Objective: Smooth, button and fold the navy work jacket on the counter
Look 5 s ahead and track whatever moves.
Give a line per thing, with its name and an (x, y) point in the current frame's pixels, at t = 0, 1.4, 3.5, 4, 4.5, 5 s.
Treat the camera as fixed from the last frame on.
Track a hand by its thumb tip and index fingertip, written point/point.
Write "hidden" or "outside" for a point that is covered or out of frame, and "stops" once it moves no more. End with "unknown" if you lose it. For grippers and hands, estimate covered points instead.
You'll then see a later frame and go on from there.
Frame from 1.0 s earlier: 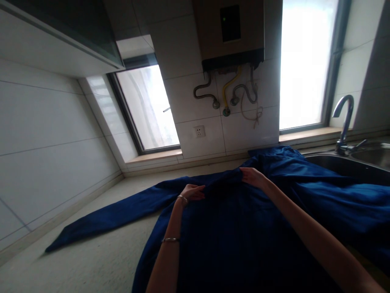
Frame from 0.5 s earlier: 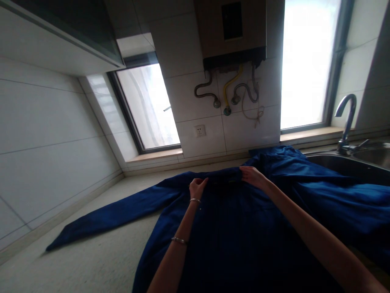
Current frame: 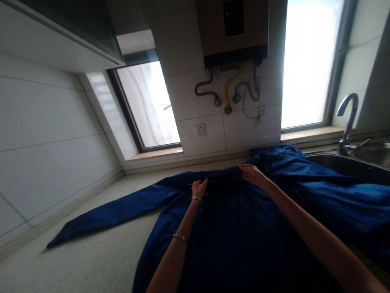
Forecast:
left hand: (209, 179)/(207, 185) (210, 183)/(210, 180) (220, 158)/(220, 160) (230, 169)/(229, 162) (234, 184)/(236, 183) (207, 180)/(206, 175)
right hand: (239, 168)/(239, 168) (251, 165)/(250, 166) (238, 173)/(239, 175) (242, 165)/(243, 165) unknown

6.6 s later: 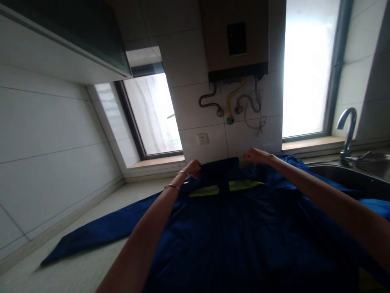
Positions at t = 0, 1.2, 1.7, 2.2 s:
navy work jacket with yellow-green stripes: (232, 238) (233, 243) stops
left hand: (201, 170)/(203, 171) (230, 175)/(228, 182) (235, 175)/(236, 179) (231, 168)/(231, 171)
right hand: (247, 160)/(242, 159) (241, 178)/(240, 176) stops

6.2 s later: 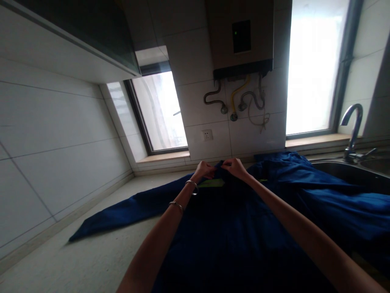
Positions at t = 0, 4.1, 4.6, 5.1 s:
navy work jacket with yellow-green stripes: (236, 232) (233, 221) stops
right hand: (222, 166)/(222, 167) (236, 169)/(236, 165) (222, 163)/(221, 163) (215, 165)/(214, 165)

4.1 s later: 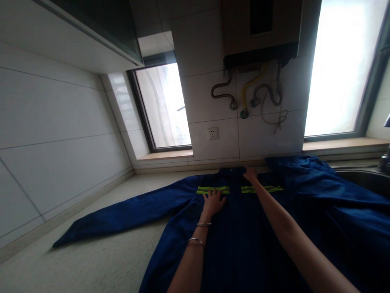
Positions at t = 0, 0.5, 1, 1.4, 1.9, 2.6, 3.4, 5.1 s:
left hand: (225, 198)/(222, 191) (225, 197)/(222, 191) (224, 197)/(221, 191) (215, 192)/(209, 189) (212, 193)/(209, 191) (184, 192)/(180, 189) stops
right hand: (244, 174)/(244, 168) (229, 166)/(227, 166) (220, 167)/(219, 167) (223, 174)/(222, 169) (208, 183)/(210, 178) (215, 171)/(214, 170) (258, 174)/(255, 173) (248, 169)/(249, 167)

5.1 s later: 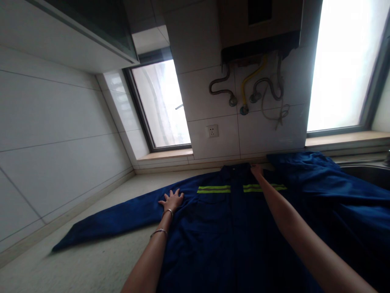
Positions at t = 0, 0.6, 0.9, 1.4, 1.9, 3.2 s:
right hand: (250, 166)/(251, 165) (238, 173)/(244, 168) (237, 173)/(246, 168) (239, 174)/(247, 168) (251, 170)/(251, 170) (243, 174)/(242, 170)

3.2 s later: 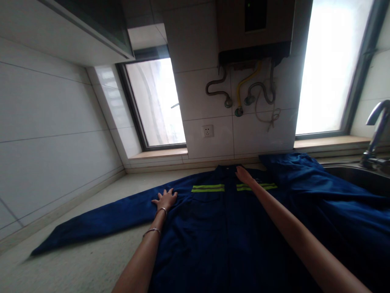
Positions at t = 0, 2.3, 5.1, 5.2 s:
navy work jacket with yellow-green stripes: (232, 234) (240, 252) (252, 270) (252, 271)
left hand: (176, 192)/(173, 189) (215, 207)/(214, 197) (231, 260)/(236, 241) (235, 257)/(239, 239)

